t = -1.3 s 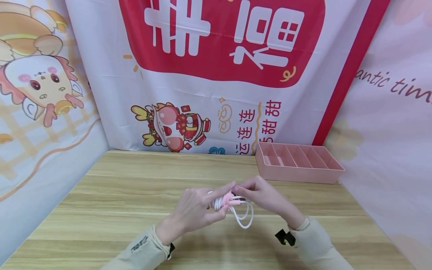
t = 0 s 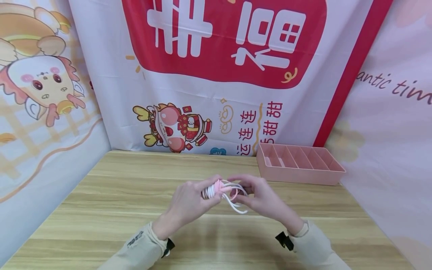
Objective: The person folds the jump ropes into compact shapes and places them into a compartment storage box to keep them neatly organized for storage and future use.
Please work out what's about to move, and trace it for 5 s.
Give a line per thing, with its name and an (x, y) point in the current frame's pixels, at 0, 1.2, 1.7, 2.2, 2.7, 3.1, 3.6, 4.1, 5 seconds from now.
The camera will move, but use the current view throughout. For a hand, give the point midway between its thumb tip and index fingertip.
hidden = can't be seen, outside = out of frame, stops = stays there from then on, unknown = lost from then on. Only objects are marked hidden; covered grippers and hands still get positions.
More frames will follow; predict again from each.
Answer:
pink and white jump rope: (217, 191) (213, 181) (210, 182) (205, 180) (197, 173) (197, 172) (198, 169) (197, 168) (207, 169)
left hand: (218, 185) (213, 177) (210, 177) (204, 177) (200, 163) (200, 160) (198, 158) (194, 156) (204, 158)
right hand: (226, 189) (240, 183) (240, 184) (235, 188) (236, 197) (240, 203) (240, 207) (239, 206) (234, 203)

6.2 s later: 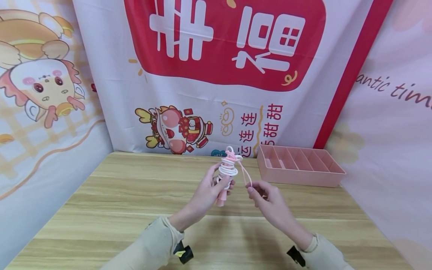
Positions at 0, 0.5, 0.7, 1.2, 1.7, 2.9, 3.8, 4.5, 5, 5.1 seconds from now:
pink and white jump rope: (227, 173) (231, 174) (234, 177) (235, 178) (235, 177) (240, 178) (244, 180) (243, 178) (246, 178) (247, 178)
left hand: (223, 169) (228, 173) (230, 176) (231, 177) (230, 175) (239, 184) (242, 185) (241, 184) (239, 182) (238, 183)
right hand: (244, 187) (251, 179) (253, 175) (250, 176) (241, 188) (235, 196) (236, 200) (237, 199) (240, 197) (241, 197)

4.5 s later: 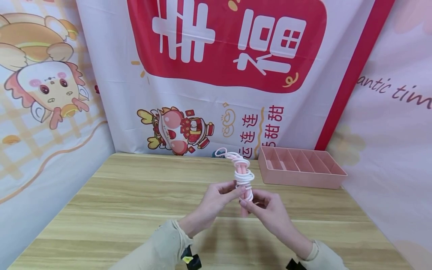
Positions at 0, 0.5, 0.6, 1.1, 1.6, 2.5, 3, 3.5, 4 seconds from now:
pink and white jump rope: (244, 178) (247, 179) (248, 179) (263, 175) (278, 170) (286, 161) (289, 157) (279, 159) (274, 151)
left hand: (242, 185) (239, 183) (239, 183) (226, 182) (215, 181) (204, 179) stops
right hand: (237, 200) (240, 197) (242, 197) (255, 194) (270, 187) (282, 168) (286, 165) (277, 166) (271, 155)

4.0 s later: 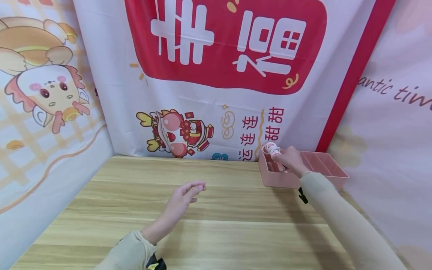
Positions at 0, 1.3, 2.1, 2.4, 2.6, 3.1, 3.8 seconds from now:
right hand: (272, 157) (266, 163) (264, 160) (270, 168) (271, 167) stops

